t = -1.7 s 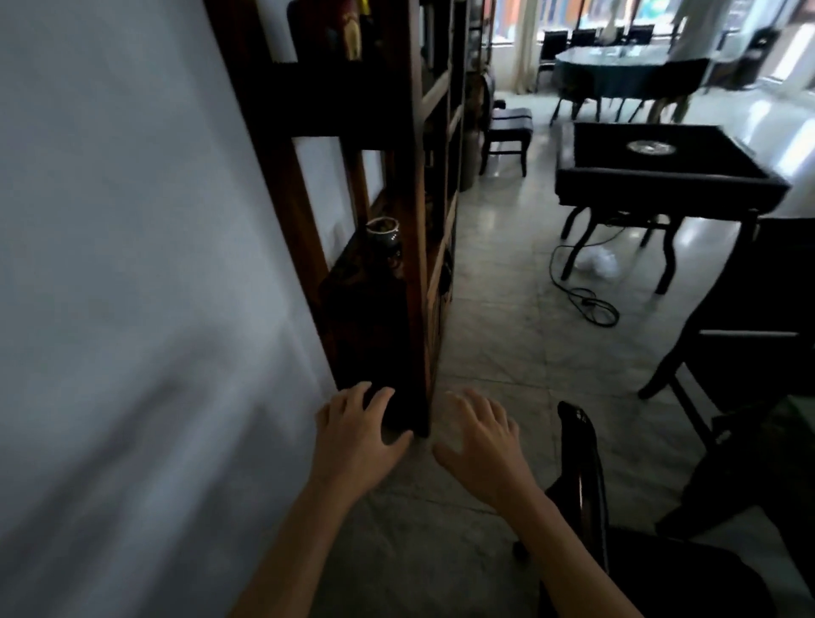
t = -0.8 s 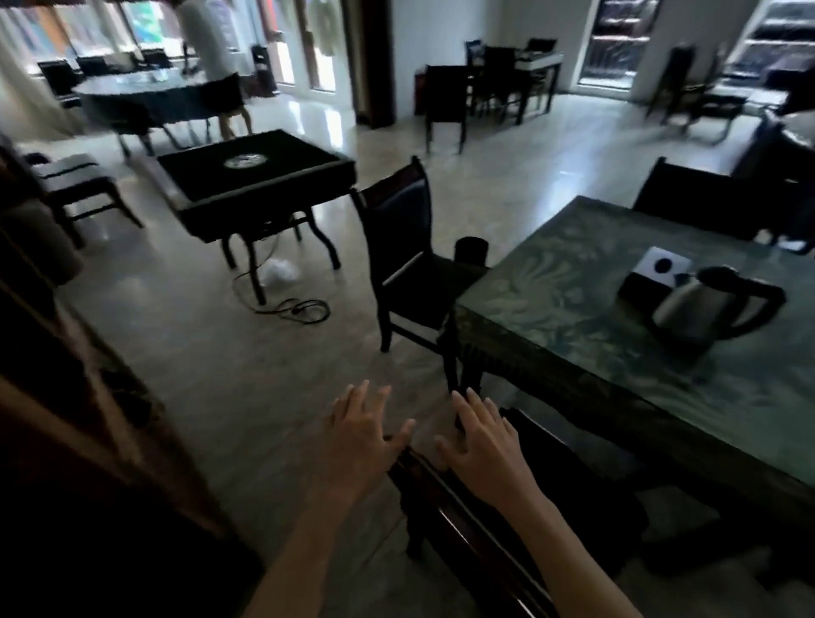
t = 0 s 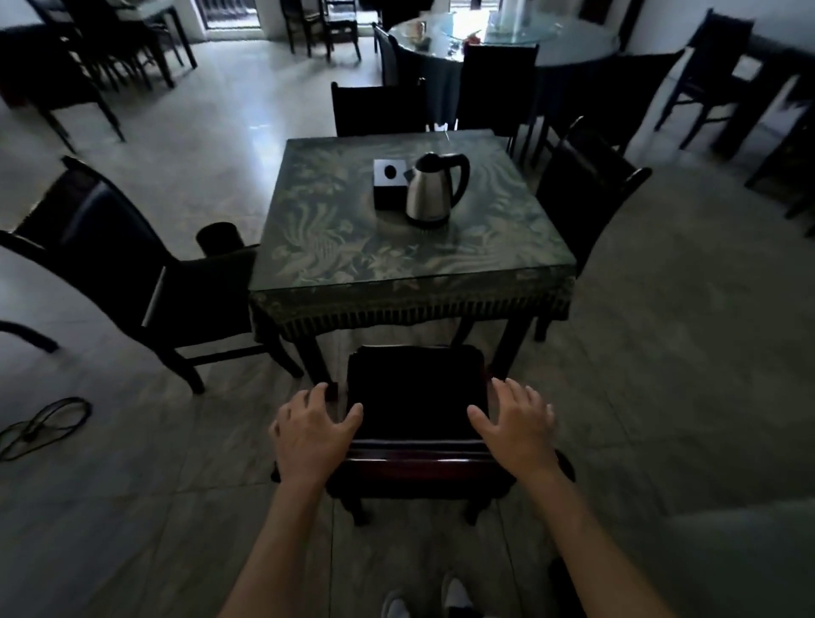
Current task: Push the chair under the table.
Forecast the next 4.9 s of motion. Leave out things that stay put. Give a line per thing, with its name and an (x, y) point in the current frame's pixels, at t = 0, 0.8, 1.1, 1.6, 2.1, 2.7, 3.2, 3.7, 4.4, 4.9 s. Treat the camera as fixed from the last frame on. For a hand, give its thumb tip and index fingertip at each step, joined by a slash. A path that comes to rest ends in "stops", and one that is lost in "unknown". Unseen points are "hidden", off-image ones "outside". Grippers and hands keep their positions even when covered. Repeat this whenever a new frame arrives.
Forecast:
dark wooden chair with black seat: (418, 440) (416, 438) (416, 437) (420, 436) (431, 431) (442, 402) (437, 377) (435, 367) stops
left hand: (357, 403)/(321, 384) (331, 444)/(303, 466) (352, 442)/(347, 451) (362, 448)/(357, 450) (375, 450)/(369, 451) (402, 417)/(395, 422) (400, 375)/(393, 380) (398, 348)/(391, 355) (395, 344)/(393, 353) (404, 342)/(409, 353)
right hand: (472, 407)/(496, 382) (490, 438)/(487, 444) (481, 441)/(482, 445) (477, 451)/(490, 451) (492, 447)/(501, 444) (512, 403)/(519, 401) (500, 360)/(505, 358) (491, 335)/(494, 336) stops

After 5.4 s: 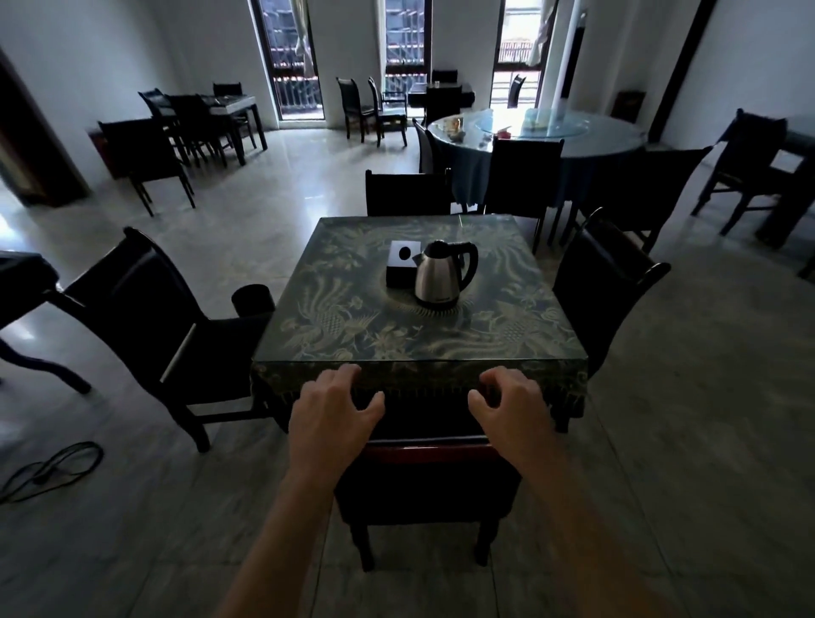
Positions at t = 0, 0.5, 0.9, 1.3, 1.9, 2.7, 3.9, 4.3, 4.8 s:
left hand: (380, 391)/(355, 367) (391, 384)/(363, 340) (380, 388)/(351, 351) (269, 375)/(241, 353) (8, 367)/outside outside outside outside (23, 171)/(23, 161)
right hand: (470, 392)/(481, 380) (471, 375)/(485, 343) (443, 378)/(458, 340) (322, 363)/(334, 327) (72, 343)/(82, 310) outside outside outside (49, 178)/(65, 168)

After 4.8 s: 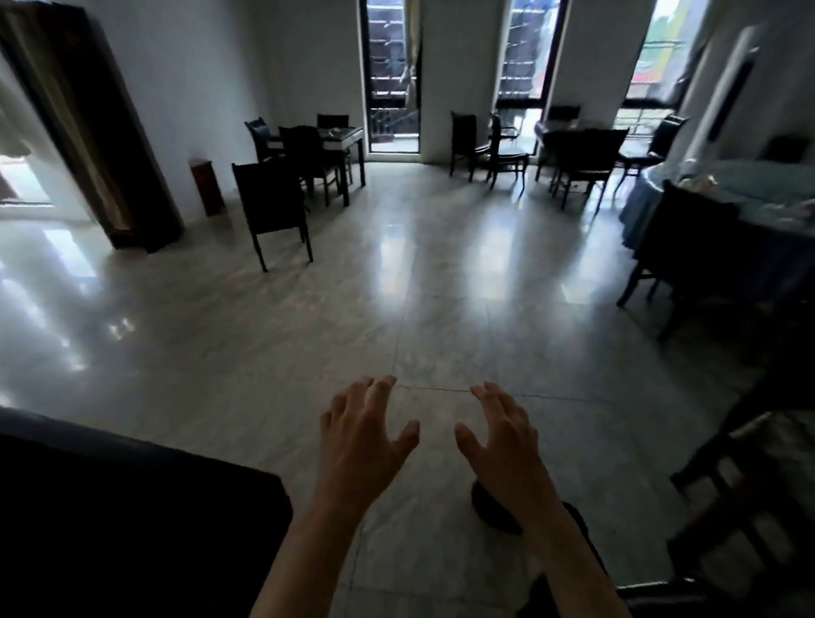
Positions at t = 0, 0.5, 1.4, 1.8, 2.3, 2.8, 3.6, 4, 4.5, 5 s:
dark wooden chair with black seat: (618, 593) (618, 593) (618, 593) (618, 593) outside outside outside outside outside outside
left hand: (417, 420)/(389, 374) (628, 408)/(622, 355) (814, 594)/outside (608, 510)/(594, 478) (612, 590)/(610, 608) outside (712, 611)/(699, 610) (760, 606)/(743, 607) (792, 606)/(770, 605) (795, 608)/(767, 603)
right hand: (457, 424)/(473, 384) (668, 436)/(710, 422) outside outside outside outside outside outside outside outside

